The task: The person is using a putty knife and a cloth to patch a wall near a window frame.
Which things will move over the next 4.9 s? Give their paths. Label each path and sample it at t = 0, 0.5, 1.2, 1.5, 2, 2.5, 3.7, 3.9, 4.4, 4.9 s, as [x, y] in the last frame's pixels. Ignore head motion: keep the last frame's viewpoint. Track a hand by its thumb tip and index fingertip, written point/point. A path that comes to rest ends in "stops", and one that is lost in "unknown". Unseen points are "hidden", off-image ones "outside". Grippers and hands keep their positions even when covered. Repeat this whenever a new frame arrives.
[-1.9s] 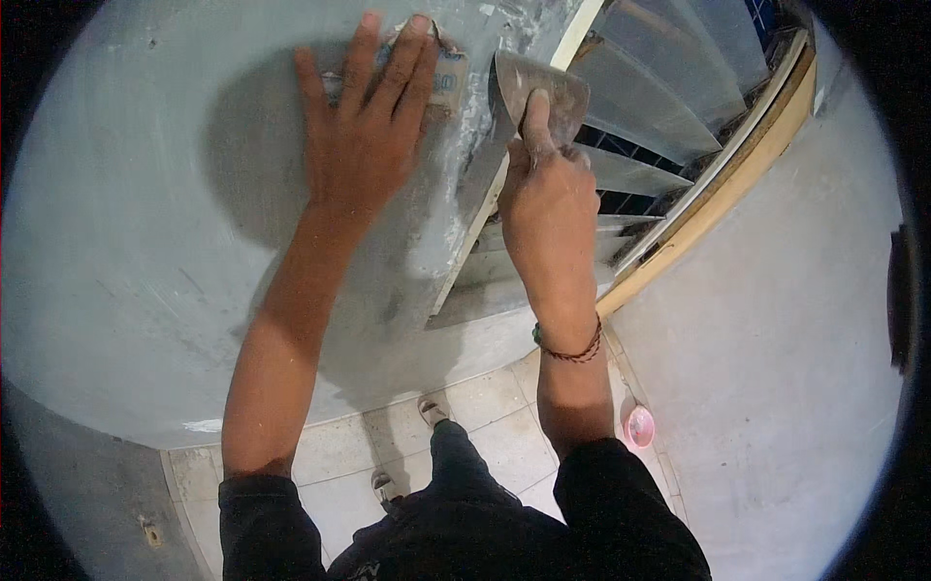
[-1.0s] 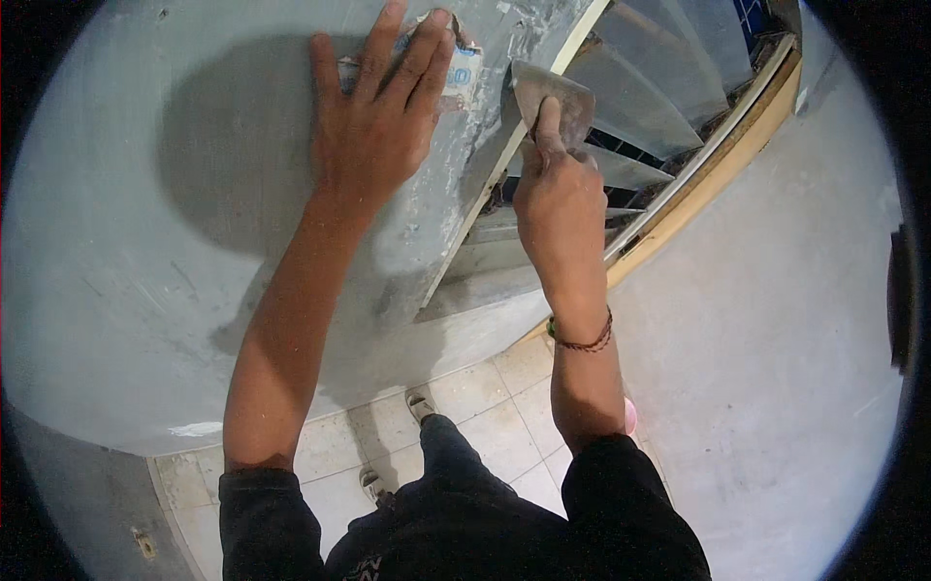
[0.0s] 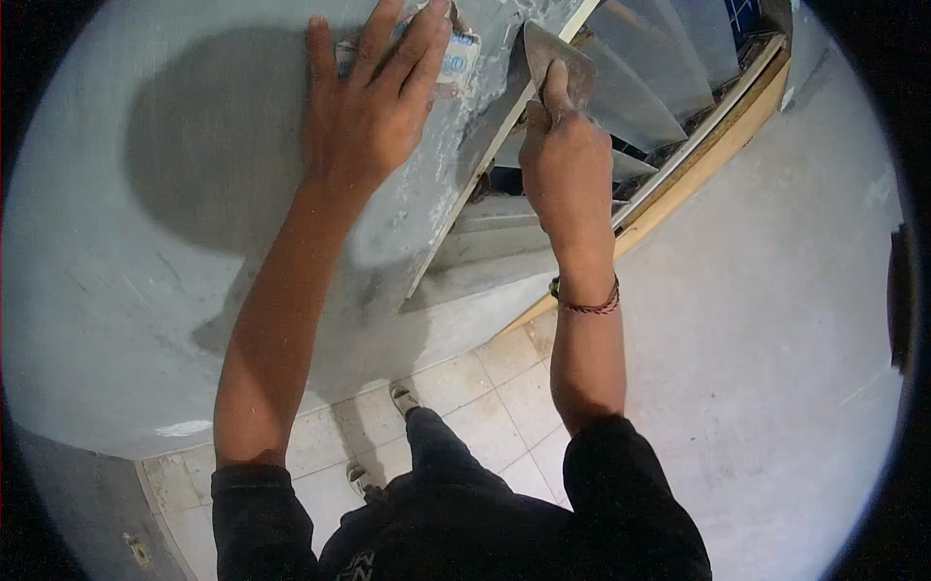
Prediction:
metal putty knife: [559, 81] [565, 103] [560, 98] [575, 81] [561, 99] [565, 81] [565, 40] [559, 46] [658, 81] [398, 366]
white and blue printed sanding cloth: [416, 55] [428, 65] [424, 67] [425, 64] [427, 66] [427, 64] [419, 64] [417, 64] [395, 69] outside
left hand: [454, 51]/[443, 6] [425, 108]/[461, 39] [415, 110]/[455, 42] [424, 98]/[449, 45] [429, 100]/[450, 48] [429, 102]/[448, 49] [427, 100]/[447, 41] [426, 102]/[443, 41] [397, 104]/[424, 47] [501, 22]/outside
right hand: [536, 119]/[557, 80] [545, 140]/[563, 100] [547, 114]/[563, 82] [557, 108]/[570, 72] [544, 124]/[563, 89] [555, 111]/[568, 79] [544, 80]/[564, 43] [546, 78]/[572, 28] [654, 108]/[666, 78] [402, 383]/[399, 359]

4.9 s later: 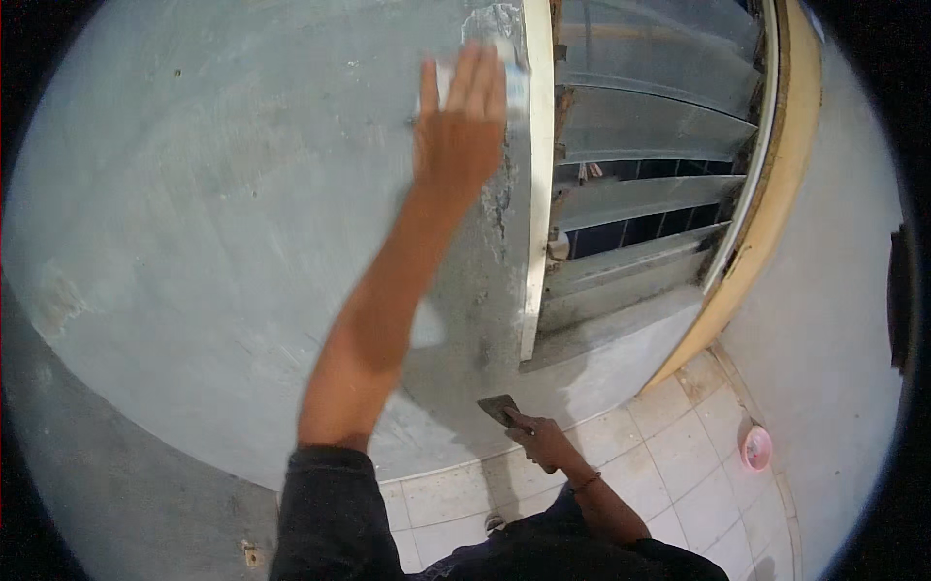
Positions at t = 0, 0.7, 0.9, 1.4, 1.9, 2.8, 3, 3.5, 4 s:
metal putty knife: [505, 414] [601, 387] [567, 390] [561, 166] [521, 149] [520, 110] [527, 124] [521, 127] [506, 135]
white and blue printed sanding cloth: [474, 87] [472, 153] [463, 135] [477, 237] stops
left hand: [487, 109]/[496, 68] [487, 183]/[475, 139] [483, 163]/[476, 109] [488, 263]/[488, 219] [494, 263]/[493, 230] [497, 261]/[493, 226] [497, 263]/[494, 229] [493, 266]/[490, 230] [495, 272]/[491, 232]
right hand: [506, 428]/[508, 408] [606, 402]/[600, 394] [576, 408]/[571, 393] [558, 211]/[563, 165] [514, 186]/[520, 150] [513, 152]/[522, 110] [520, 161]/[529, 131] [529, 179]/[526, 130] [524, 185]/[511, 131]

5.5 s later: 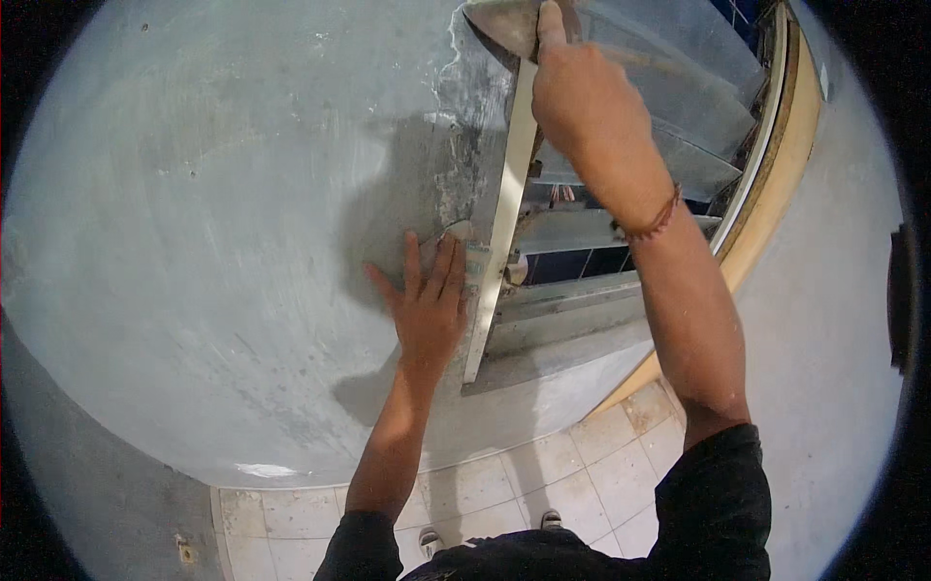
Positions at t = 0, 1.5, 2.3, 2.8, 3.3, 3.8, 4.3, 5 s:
metal putty knife: [527, 26] [524, 373] [509, 404] [522, 385] [509, 245] [516, 229] [521, 239] [524, 229]
white and blue printed sanding cloth: [448, 256] [445, 241] [444, 193] [433, 307] [419, 238] [439, 238] [446, 241] [450, 239]
left hand: [455, 290]/[460, 246] [456, 264]/[464, 218] [442, 222]/[448, 174] [440, 327]/[440, 287] [419, 261]/[416, 216] [439, 254]/[433, 218] [449, 257]/[445, 221] [444, 257]/[446, 222]
right hand: [558, 73]/[557, 19] [525, 409]/[530, 354] [511, 438]/[508, 385] [523, 403]/[527, 366] [484, 264]/[514, 227] [495, 250]/[523, 212] [500, 254]/[529, 219] [504, 247]/[530, 210]

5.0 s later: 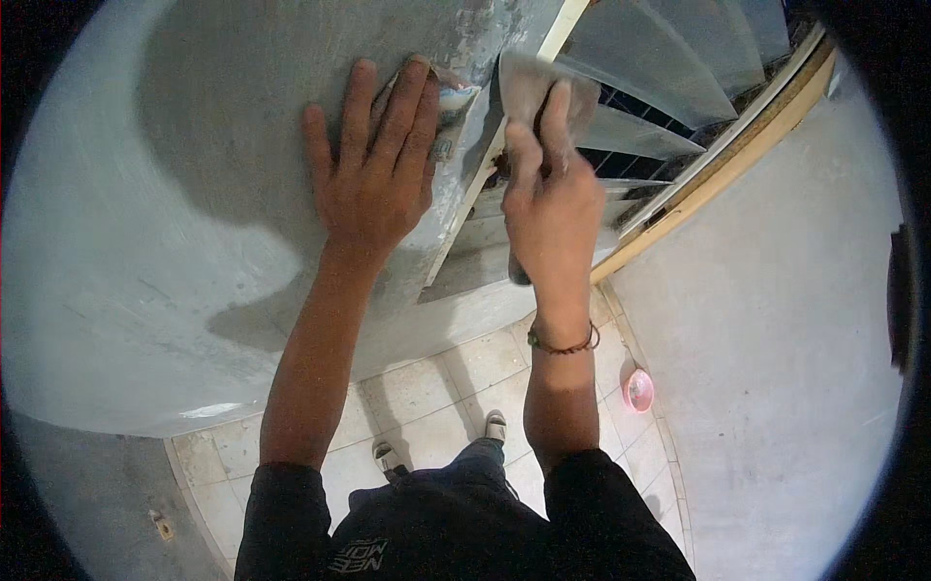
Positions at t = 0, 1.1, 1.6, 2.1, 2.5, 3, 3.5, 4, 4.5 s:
metal putty knife: [545, 110] [514, 136] [518, 113] [514, 109] [507, 109] [536, 84] [542, 96] [528, 128] [525, 95]
white and blue printed sanding cloth: [432, 110] [427, 124] [423, 124] [427, 129] [425, 124] [429, 129] [421, 126] [450, 108] [437, 104]
left hand: [420, 134]/[430, 87] [415, 147]/[421, 88] [418, 152]/[421, 92] [415, 150]/[424, 94] [404, 152]/[421, 96] [412, 158]/[424, 103] [410, 162]/[421, 103] [444, 148]/[452, 82] [423, 128]/[433, 77]
right hand: [517, 128]/[553, 89] [486, 144]/[528, 96] [490, 136]/[530, 91] [482, 126]/[531, 85] [473, 127]/[523, 83] [495, 119]/[545, 78] [507, 130]/[563, 91] [499, 141]/[535, 103] [495, 115]/[545, 74]

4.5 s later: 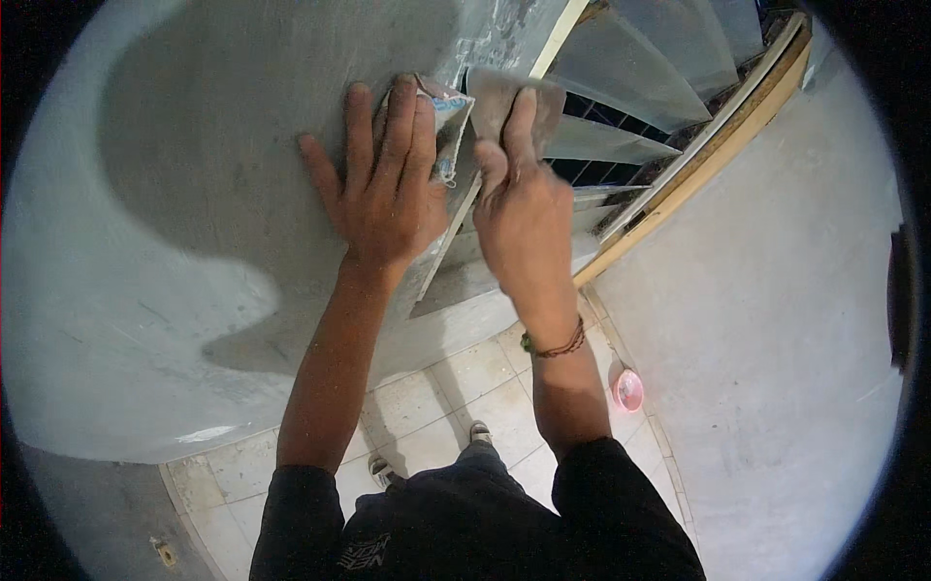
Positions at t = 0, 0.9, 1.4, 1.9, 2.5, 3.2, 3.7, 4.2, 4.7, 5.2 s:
metal putty knife: [514, 118] [527, 126] [539, 97] [539, 79] [543, 110] [570, 79] [527, 286] [494, 372] [475, 375] [516, 352]
white and blue printed sanding cloth: [431, 128] [437, 123] [437, 124] [434, 118] [433, 123] [433, 116] [490, 28] outside [438, 95] [394, 308]
left hand: [417, 150]/[428, 102] [439, 161]/[432, 97] [441, 161]/[434, 99] [440, 161]/[436, 99] [437, 165]/[434, 102] [452, 153]/[444, 99] [478, 59]/[508, 15] [461, 61]/outside [426, 115]/[462, 51] [410, 331]/[404, 299]
right hand: [486, 138]/[531, 96] [496, 143]/[533, 98] [511, 119]/[546, 79] [507, 109]/[549, 74] [510, 125]/[558, 79] [532, 98]/[575, 67] [514, 307]/[538, 272] [492, 385]/[494, 360] [482, 393]/[477, 365] [523, 367]/[513, 349]

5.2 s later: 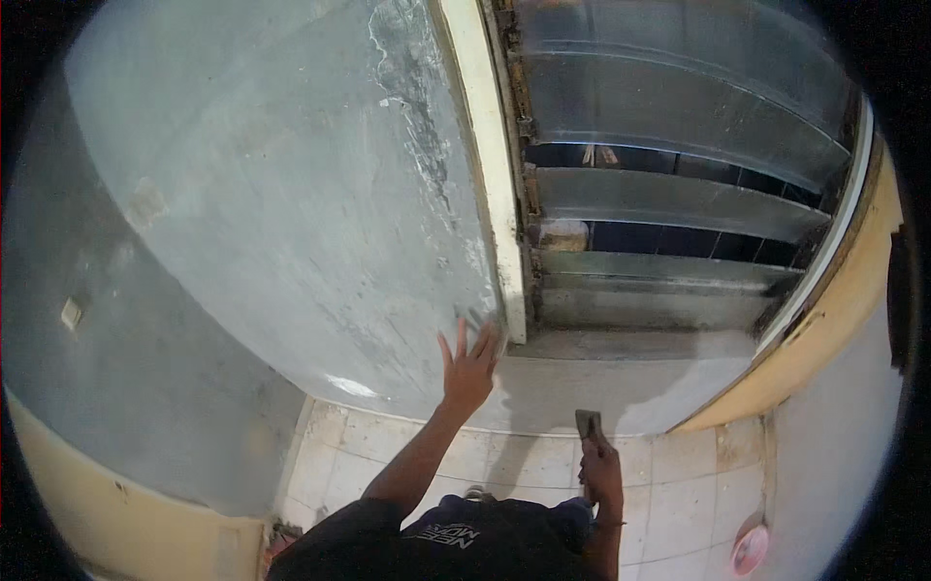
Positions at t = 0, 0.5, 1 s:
metal putty knife: [589, 428] [645, 413] [597, 406]
white and blue printed sanding cloth: [482, 337] [371, 282] [438, 179]
left hand: [489, 361]/[492, 333] [376, 304]/[358, 278] [442, 215]/[429, 164]
right hand: [584, 445]/[591, 426] [648, 424]/[644, 402] [602, 418]/[594, 399]

